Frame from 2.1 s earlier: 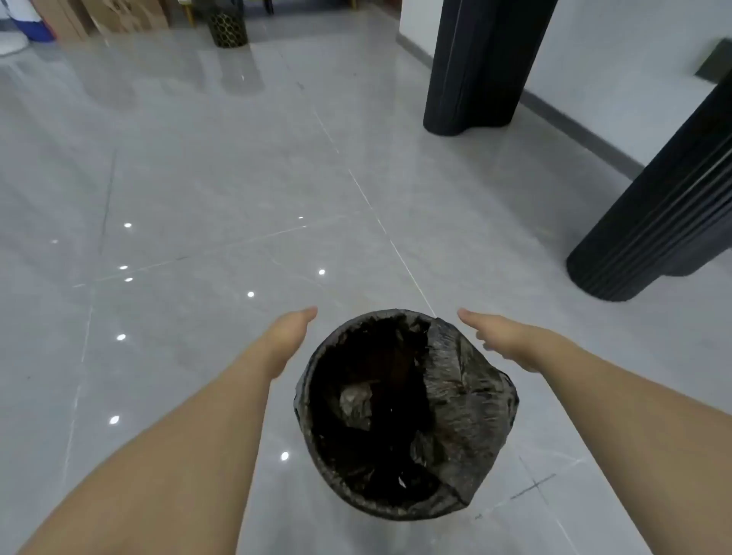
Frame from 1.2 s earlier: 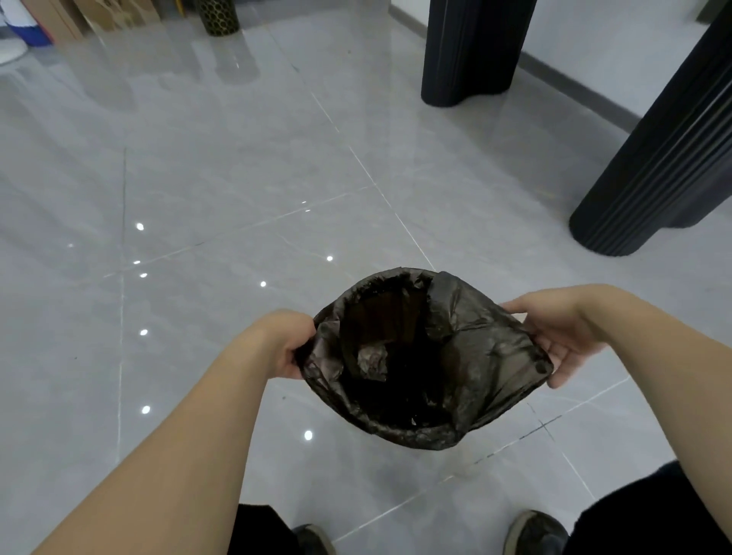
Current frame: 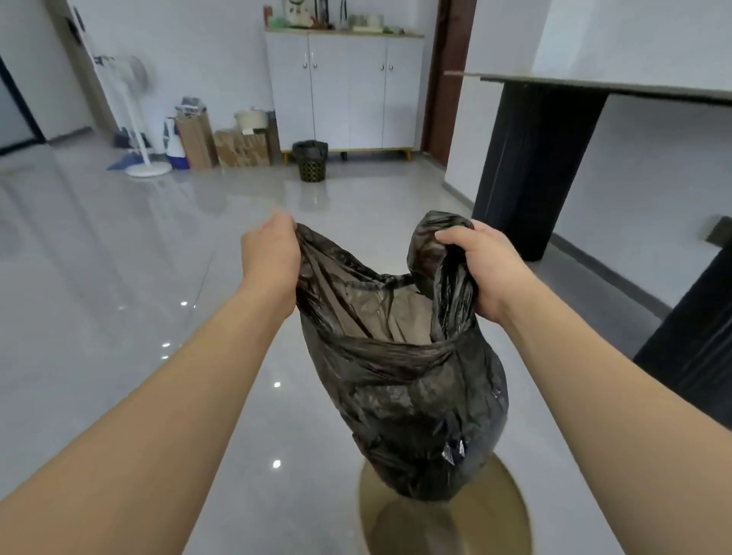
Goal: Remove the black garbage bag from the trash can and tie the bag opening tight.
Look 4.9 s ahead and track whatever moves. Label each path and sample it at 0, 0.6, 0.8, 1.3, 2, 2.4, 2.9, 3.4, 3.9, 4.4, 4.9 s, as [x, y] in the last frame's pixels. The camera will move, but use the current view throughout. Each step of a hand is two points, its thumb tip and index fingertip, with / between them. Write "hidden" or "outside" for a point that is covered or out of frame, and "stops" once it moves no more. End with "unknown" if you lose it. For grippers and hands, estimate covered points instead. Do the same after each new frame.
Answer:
black garbage bag: [406, 372] [237, 358] [231, 400] [283, 403] [260, 466] [249, 411] [253, 494] [223, 477] [239, 480] [266, 489] [247, 505]
left hand: [291, 234]/[284, 236] [170, 328]/[170, 334] [120, 406]/[121, 413] [290, 432]/[273, 375] [230, 463]/[232, 462] [172, 389]/[178, 380] outside [194, 526]/[189, 532] [237, 538]/[229, 553] [234, 517]/[223, 522] [198, 487]/[209, 485]
right hand: [435, 240]/[438, 238] [316, 309]/[313, 313] [353, 361]/[348, 363] [354, 352]/[352, 365] [318, 405]/[316, 409] [265, 378]/[294, 357] [299, 510]/[318, 519] [259, 430]/[269, 436] [254, 404]/[251, 415] [248, 465]/[243, 467] [216, 506]/[228, 522]

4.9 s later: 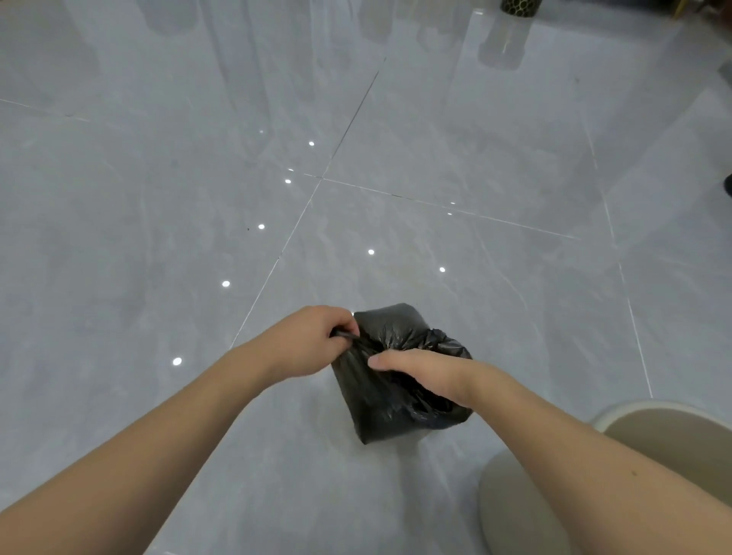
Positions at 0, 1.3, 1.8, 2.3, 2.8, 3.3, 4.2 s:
black garbage bag: [395, 383] [408, 378] [405, 384] [418, 388] [422, 386] [415, 391] [428, 387]
left hand: [346, 336]/[357, 340] [393, 313]/[395, 324] [399, 311]/[403, 322] [423, 358]/[435, 338] [409, 354]/[411, 355] [395, 341]/[407, 339] [424, 356]/[427, 355]
right hand: [367, 370]/[370, 390] [447, 358]/[443, 357] [433, 376]/[444, 372] [452, 334]/[451, 363] [447, 346]/[464, 363] [438, 345]/[432, 343] [453, 335]/[451, 355]

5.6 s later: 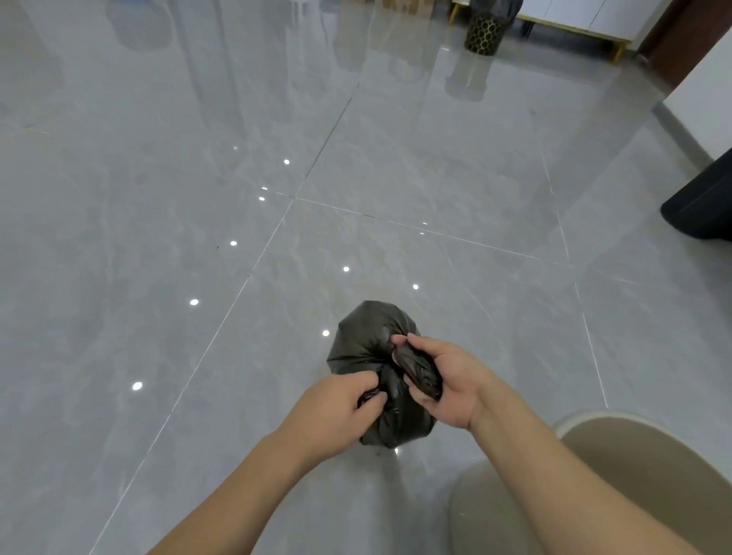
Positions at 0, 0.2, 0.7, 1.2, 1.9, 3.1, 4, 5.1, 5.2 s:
black garbage bag: [380, 364] [370, 357] [361, 356] [369, 356] [376, 361] [371, 401] [379, 403] [388, 410] [388, 409]
left hand: [384, 394]/[362, 408] [368, 397]/[357, 410] [341, 402]/[330, 414] [346, 384]/[337, 406] [339, 367]/[341, 375] [377, 351]/[367, 346] [377, 364]/[378, 368] [370, 362]/[376, 364] [368, 361]/[374, 364]
right hand: [402, 338]/[390, 344] [395, 342]/[383, 344] [381, 349]/[372, 330] [393, 328]/[410, 343] [368, 384]/[386, 394] [389, 361]/[386, 352] [390, 365]/[383, 364] [399, 385]/[383, 384] [401, 382]/[387, 383]

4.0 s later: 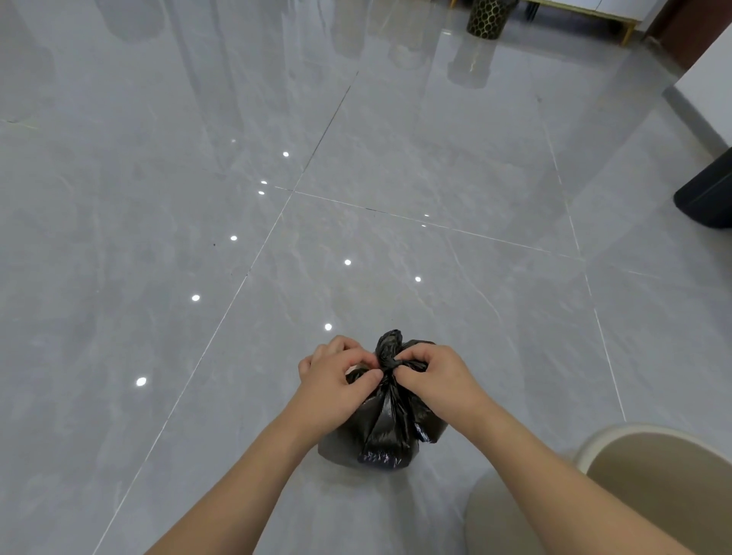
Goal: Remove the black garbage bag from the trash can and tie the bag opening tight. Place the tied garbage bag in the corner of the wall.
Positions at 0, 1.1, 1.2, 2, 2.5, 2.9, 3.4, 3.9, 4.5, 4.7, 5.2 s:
black garbage bag: [384, 412] [394, 420] [394, 418] [401, 416] [383, 410] [395, 414] [387, 411] [382, 407] [461, 331] outside hidden
left hand: [382, 370]/[383, 375] [374, 367]/[380, 370] [372, 367]/[378, 370] [392, 377]/[392, 367] [377, 358]/[370, 370] [380, 369]/[373, 369] [376, 365]/[378, 363] [345, 380]/[344, 385] [427, 259]/[422, 272] outside unknown
right hand: [395, 371]/[388, 370] [405, 393]/[388, 392] [408, 389]/[392, 390] [422, 378]/[408, 367] [413, 364]/[403, 358] [415, 363]/[403, 359] [421, 356]/[404, 353] [438, 362]/[415, 353] [518, 293]/[495, 279] outside unknown

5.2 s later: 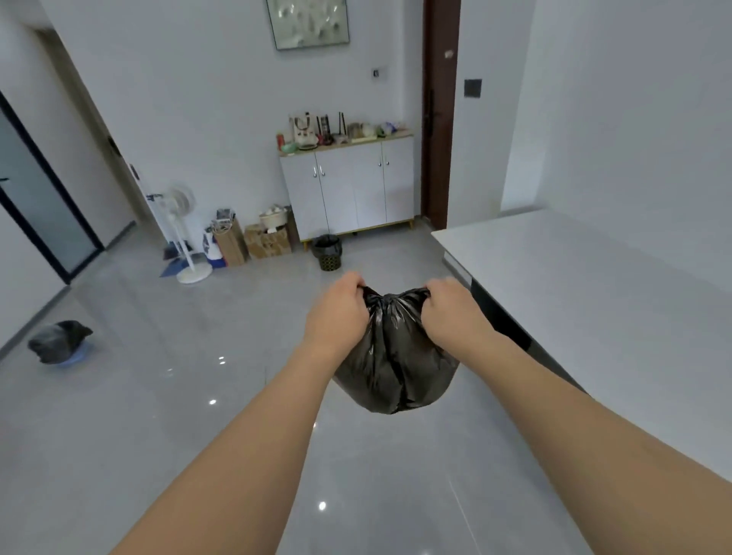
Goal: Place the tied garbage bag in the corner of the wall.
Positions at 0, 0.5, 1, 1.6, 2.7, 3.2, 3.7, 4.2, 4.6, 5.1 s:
black garbage bag: [395, 352] [348, 330] [240, 284] [248, 204] [253, 151] [267, 138] [303, 131] [329, 137] [357, 134] [395, 142]
left hand: [358, 286]/[362, 291] [313, 265]/[323, 268] [231, 250]/[230, 242] [235, 182]/[240, 190] [245, 139]/[247, 142] [269, 130]/[271, 133] [320, 124]/[322, 128] [351, 130]/[352, 134] [377, 127]/[378, 131] [411, 138]/[412, 140]
right hand: [435, 297]/[430, 309] [388, 271]/[391, 290] [282, 234]/[281, 243] [276, 180]/[269, 182] [269, 141]/[265, 143] [284, 133]/[280, 134] [322, 129]/[320, 130] [346, 136]/[347, 137] [375, 134]/[376, 135] [412, 145]/[411, 145]

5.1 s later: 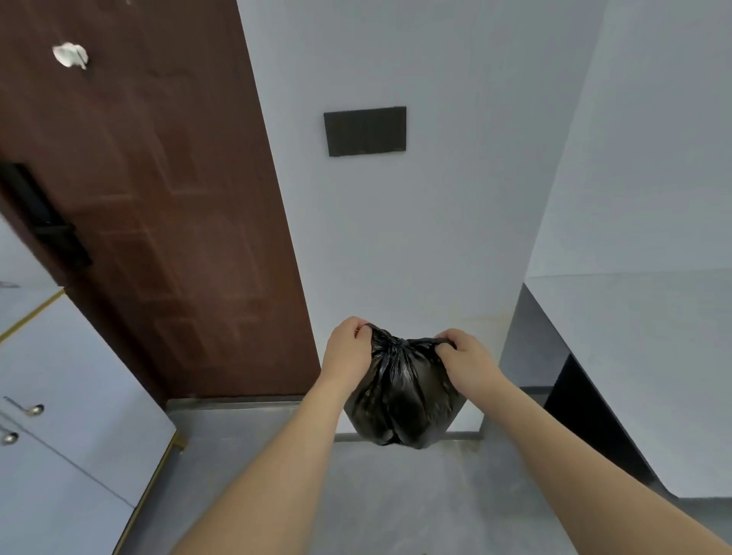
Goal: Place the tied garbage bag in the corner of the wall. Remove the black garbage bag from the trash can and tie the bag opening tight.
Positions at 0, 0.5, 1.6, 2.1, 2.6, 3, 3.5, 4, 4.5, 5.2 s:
black garbage bag: [403, 390] [400, 362] [451, 450] [449, 442] [449, 442] [449, 442] [449, 442] hidden hidden hidden
left hand: [363, 323]/[375, 327] [378, 338]/[386, 342] [438, 428]/[442, 431] [424, 425]/[422, 421] [405, 336]/[398, 325] [361, 276]/[350, 259] [248, 322]/[229, 309] outside outside outside
right hand: [443, 346]/[428, 349] [425, 351]/[416, 353] [462, 438]/[459, 434] [451, 427]/[456, 418] [453, 342]/[461, 328] [406, 291]/[414, 270] [323, 321]/[325, 297] outside outside outside

